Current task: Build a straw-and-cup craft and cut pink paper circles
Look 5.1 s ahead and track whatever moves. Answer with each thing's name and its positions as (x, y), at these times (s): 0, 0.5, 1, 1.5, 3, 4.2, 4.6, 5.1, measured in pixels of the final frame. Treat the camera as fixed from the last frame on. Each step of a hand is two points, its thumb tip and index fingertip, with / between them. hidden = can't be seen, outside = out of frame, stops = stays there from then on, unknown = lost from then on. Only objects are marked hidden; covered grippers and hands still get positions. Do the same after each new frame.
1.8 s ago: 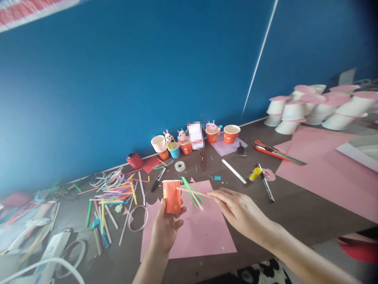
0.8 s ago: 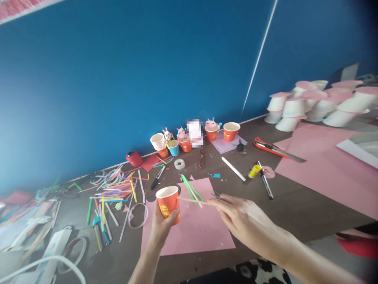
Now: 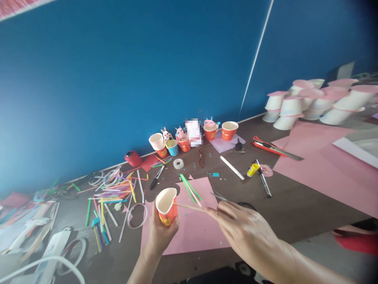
red paper cup: (167, 207) (169, 210) (171, 207) (172, 205) (169, 198) stops
wooden stick: (198, 209) (196, 211) (199, 207) (197, 214) (187, 214) (191, 216) (188, 216) (187, 217)
right hand: (221, 218)/(203, 210) (220, 219)/(200, 209) (224, 217)/(203, 207) (216, 222)/(202, 214) (206, 227)/(190, 217) (194, 220)/(186, 215) (192, 221)/(183, 217) (191, 219)/(182, 213)

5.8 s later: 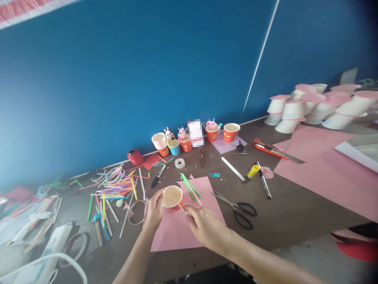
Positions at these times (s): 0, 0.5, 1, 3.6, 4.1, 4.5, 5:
wooden stick: (184, 211) (184, 211) (185, 211) (186, 211) (187, 211) (184, 209) (192, 212)

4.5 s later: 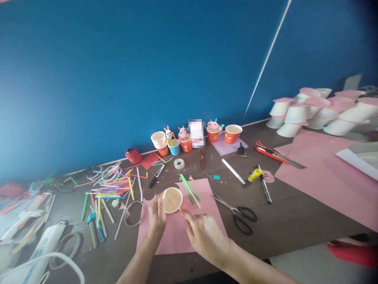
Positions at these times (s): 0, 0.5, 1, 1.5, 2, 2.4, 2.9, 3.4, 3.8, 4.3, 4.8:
wooden stick: (182, 212) (191, 216) (191, 217) (182, 211) (191, 218) (185, 216) (187, 213) (187, 216) (184, 215) (192, 218) (183, 213)
right hand: (190, 222)/(182, 210) (187, 212)/(186, 215) (188, 212)/(187, 216) (191, 221)/(182, 210) (187, 213)/(183, 215) (187, 218)/(180, 215) (185, 214)/(181, 217) (186, 216)/(181, 219) (188, 219)/(182, 217) (188, 214)/(190, 220) (189, 221)/(182, 214)

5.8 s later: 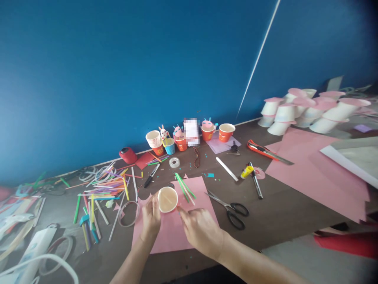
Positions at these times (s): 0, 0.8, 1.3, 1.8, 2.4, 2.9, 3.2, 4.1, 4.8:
wooden stick: (178, 209) (182, 212) (182, 212) (183, 212) (187, 216) (182, 212) (181, 210) (195, 212) (189, 209)
left hand: (155, 201)/(158, 193) (154, 199)/(160, 193) (155, 196)/(163, 195) (158, 196)/(164, 190) (158, 196)/(165, 191) (158, 196)/(165, 189) (158, 195)/(166, 191) (160, 193)/(167, 187) (178, 207)/(168, 187)
right hand: (187, 221)/(178, 209) (180, 212)/(176, 216) (181, 212)/(175, 213) (182, 211)/(177, 214) (182, 210)/(177, 212) (183, 213)/(177, 208) (182, 213)/(177, 210) (186, 207)/(183, 207) (193, 214)/(187, 209)

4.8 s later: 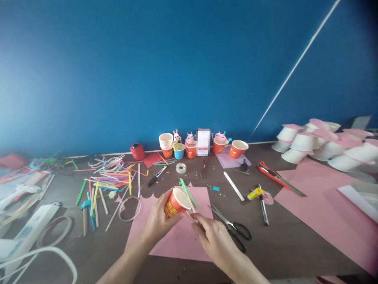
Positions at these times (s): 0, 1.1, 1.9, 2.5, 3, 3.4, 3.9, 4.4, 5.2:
red paper cup: (177, 204) (180, 206) (179, 205) (171, 197) (169, 197) (168, 197) (171, 199) (171, 200) hidden
wooden stick: (191, 217) (195, 226) (195, 226) (187, 218) (185, 216) (186, 215) (187, 217) (187, 218) hidden
left hand: (182, 213)/(174, 190) (180, 214)/(174, 190) (181, 214)/(173, 190) (174, 205)/(166, 186) (173, 205)/(163, 187) (174, 205)/(164, 187) (176, 207)/(167, 190) (177, 208)/(167, 190) unknown
right hand: (195, 223)/(189, 216) (193, 219)/(189, 230) (194, 217)/(189, 226) (193, 230)/(186, 211) (193, 229)/(186, 213) (196, 229)/(186, 212) (196, 229)/(187, 212) (197, 231)/(187, 212) (234, 232)/(234, 229)

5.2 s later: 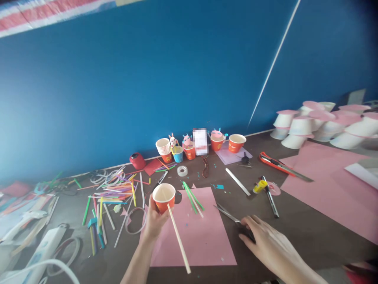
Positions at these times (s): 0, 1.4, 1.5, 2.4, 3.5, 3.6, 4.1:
red paper cup: hidden (163, 208) (163, 207) (169, 208) (175, 208) stops
wooden stick: hidden (139, 197) (142, 197) (150, 205) (156, 209) stops
black-handled scissors: (237, 222) (215, 231) (211, 234) (194, 224) (194, 220) stops
right hand: (245, 231)/(244, 228) (224, 248)/(222, 244) (221, 248)/(219, 249) (205, 242)/(206, 239) (203, 235)/(205, 235) stops

